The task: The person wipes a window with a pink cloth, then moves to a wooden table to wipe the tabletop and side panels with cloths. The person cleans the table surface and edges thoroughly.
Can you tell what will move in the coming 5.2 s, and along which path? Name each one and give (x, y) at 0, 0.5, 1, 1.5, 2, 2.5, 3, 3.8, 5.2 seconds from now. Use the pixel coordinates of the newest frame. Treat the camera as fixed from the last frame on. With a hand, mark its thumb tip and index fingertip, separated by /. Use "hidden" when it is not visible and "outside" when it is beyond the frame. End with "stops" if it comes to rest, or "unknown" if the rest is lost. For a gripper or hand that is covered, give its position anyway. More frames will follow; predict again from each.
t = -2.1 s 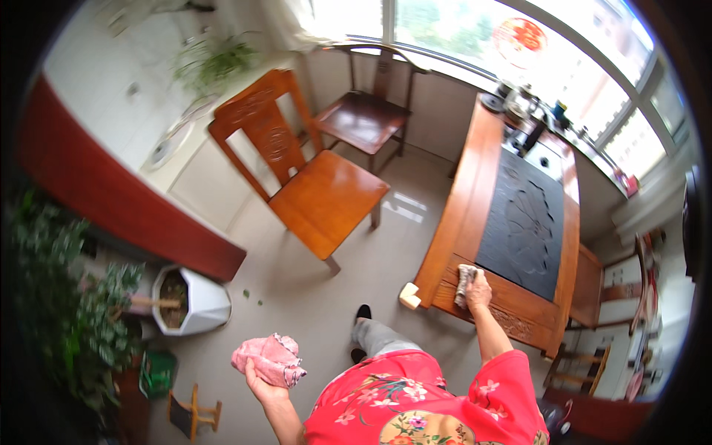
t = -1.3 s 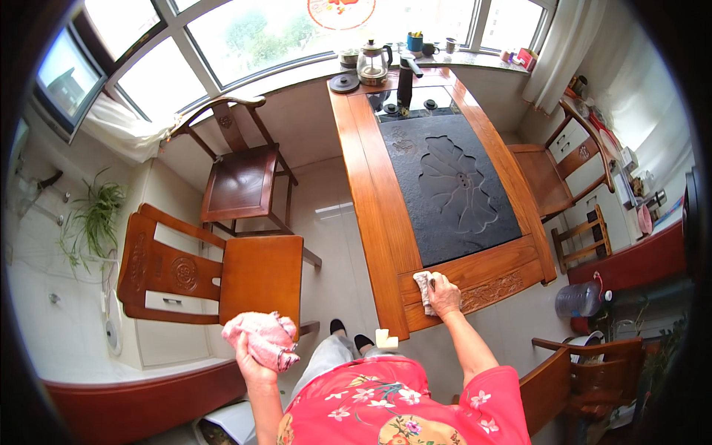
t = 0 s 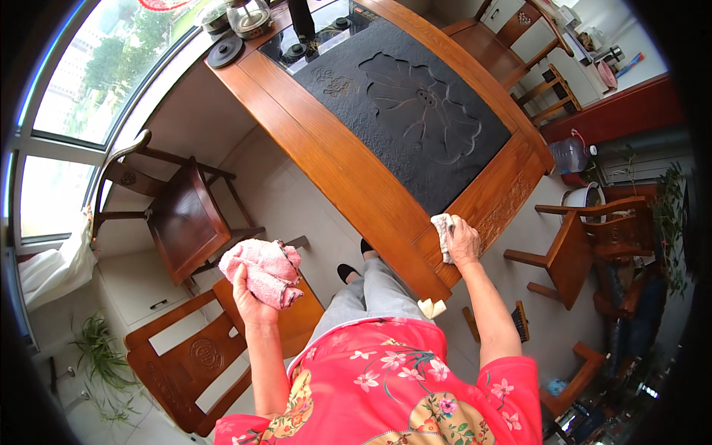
pink cloth: (265, 270) (293, 195) (304, 147) (308, 111) (285, 108) (283, 103) (277, 99) (288, 86) (283, 88)
off-white rag: (443, 234) (443, 237) (433, 207) (426, 193) (411, 209) (474, 170) (483, 162) (464, 163) (523, 169)
left hand: (241, 263)/(253, 245) (271, 183)/(282, 176) (286, 126)/(295, 127) (303, 94)/(312, 101) (284, 99)/(277, 85) (279, 97)/(273, 83) (275, 93)/(268, 84) (282, 82)/(276, 70) (277, 83)/(271, 74)
right hand: (446, 229)/(453, 216) (446, 234)/(453, 220) (440, 208)/(445, 197) (405, 202)/(422, 190) (390, 213)/(410, 202) (455, 174)/(472, 166) (470, 168)/(483, 159) (449, 172)/(461, 158) (512, 166)/(525, 166)

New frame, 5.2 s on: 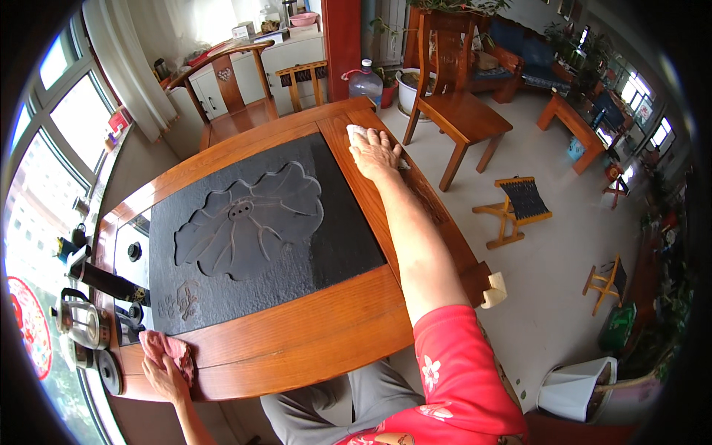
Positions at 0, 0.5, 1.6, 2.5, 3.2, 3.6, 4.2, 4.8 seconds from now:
pink cloth: (170, 353) (172, 353) (170, 350) (171, 355) (167, 344) (166, 344) (164, 345) (163, 339)
off-white rag: (360, 136) (390, 147) (403, 169) (369, 135) (414, 219) (410, 206) (422, 204) (439, 210)
left hand: (162, 355)/(151, 353) (163, 357)/(151, 353) (160, 352)/(151, 352) (163, 359)/(152, 356) (160, 348)/(150, 347) (159, 347)/(149, 346) (158, 346)/(146, 343) (157, 339)/(145, 338)
right hand: (354, 148)/(358, 133) (386, 161)/(390, 147) (403, 182)/(401, 166) (369, 145)/(369, 136) (415, 237)/(414, 219) (407, 223)/(405, 203) (418, 218)/(426, 201) (429, 229)/(441, 208)

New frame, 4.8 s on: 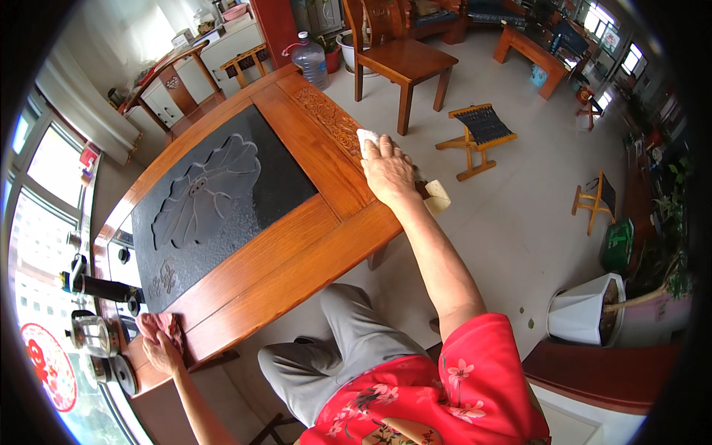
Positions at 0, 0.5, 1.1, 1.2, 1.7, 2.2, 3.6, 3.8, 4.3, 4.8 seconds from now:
off-white rag: (369, 141) (339, 224) (352, 213) (379, 180) (377, 187) (317, 180) (286, 176) (243, 196) (276, 202) (190, 253)
right hand: (363, 161)/(372, 140) (348, 244)/(341, 219) (367, 228)/(359, 210) (382, 201)/(378, 183) (381, 214)/(378, 192) (322, 205)/(314, 182) (293, 196)/(283, 176) (256, 213)/(242, 195) (291, 217)/(275, 204) (205, 262)/(192, 253)

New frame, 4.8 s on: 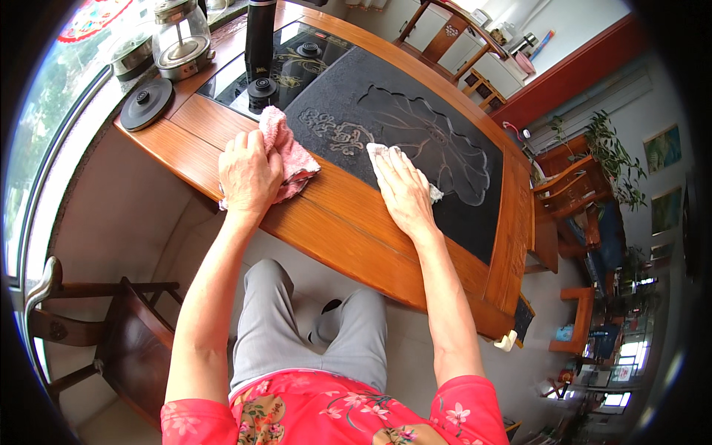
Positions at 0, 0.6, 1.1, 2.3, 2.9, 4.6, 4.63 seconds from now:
pink cloth: (286, 156) (291, 154) (292, 156) (260, 148) (268, 147) stops
off-white rag: (382, 156) (352, 99) (373, 171) (290, 137) (314, 110) (329, 124) (328, 129)
left hand: (271, 150)/(262, 142) (276, 152)/(267, 143) (276, 154)/(267, 143) (241, 139)/(234, 134) (252, 141)/(242, 137) stops
right hand: (382, 179)/(380, 157) (346, 121)/(349, 103) (375, 194)/(372, 171) (297, 159)/(289, 139) (317, 130)/(312, 111) (334, 139)/(325, 130) (333, 145)/(323, 135)

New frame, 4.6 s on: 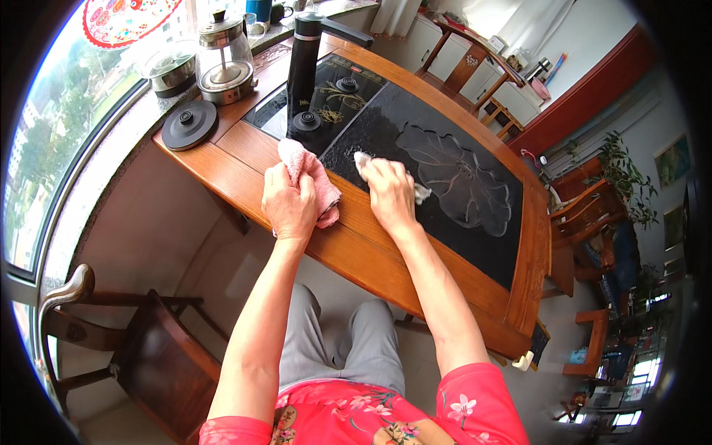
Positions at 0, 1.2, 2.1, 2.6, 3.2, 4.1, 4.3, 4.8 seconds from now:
pink cloth: (315, 180) (312, 182) (314, 181) (305, 178) (306, 179) (221, 329) (228, 329) (253, 323)
off-white rag: (367, 165) (405, 177) (398, 158) (389, 221) (415, 221) (255, 194) (301, 225) (468, 316)
left hand: (299, 173)/(290, 168) (300, 174)/(290, 167) (300, 173)/(289, 166) (289, 166)/(281, 162) (283, 161)/(278, 157) (191, 326)/(197, 306) (199, 323)/(207, 302) (226, 315)/(234, 293)
right hand: (371, 180)/(363, 170) (400, 182)/(402, 178) (393, 159)/(393, 156) (396, 240)/(389, 224) (404, 247)/(411, 217) (249, 219)/(229, 200) (295, 249)/(274, 229) (467, 328)/(460, 317)

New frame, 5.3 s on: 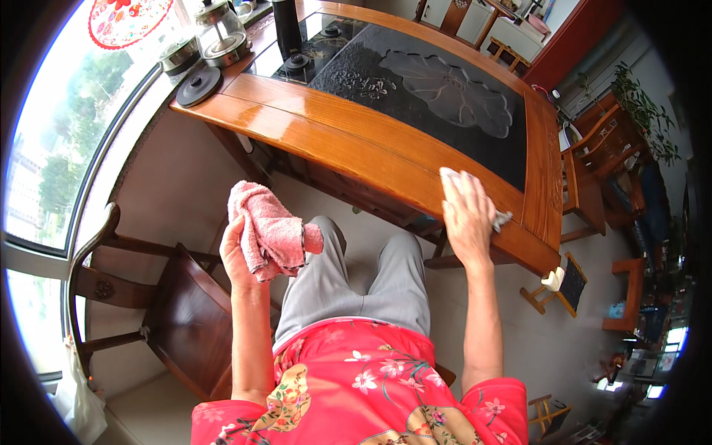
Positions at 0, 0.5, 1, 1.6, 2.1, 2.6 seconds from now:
pink cloth: (270, 231) (356, 121) (403, 127) stops
off-white rag: (456, 182) (426, 147) (467, 160) (432, 181) (399, 198) (362, 210)
left hand: (238, 215)/(252, 197) (318, 94)/(342, 83) (360, 107)/(350, 97) (411, 184)/(405, 166) (375, 212)/(369, 197) (335, 216)/(340, 207)
right hand: (445, 205)/(449, 177) (433, 163)/(442, 142) (464, 163)/(474, 152) (456, 179)/(440, 163) (431, 185)/(428, 184) (385, 185)/(384, 184)

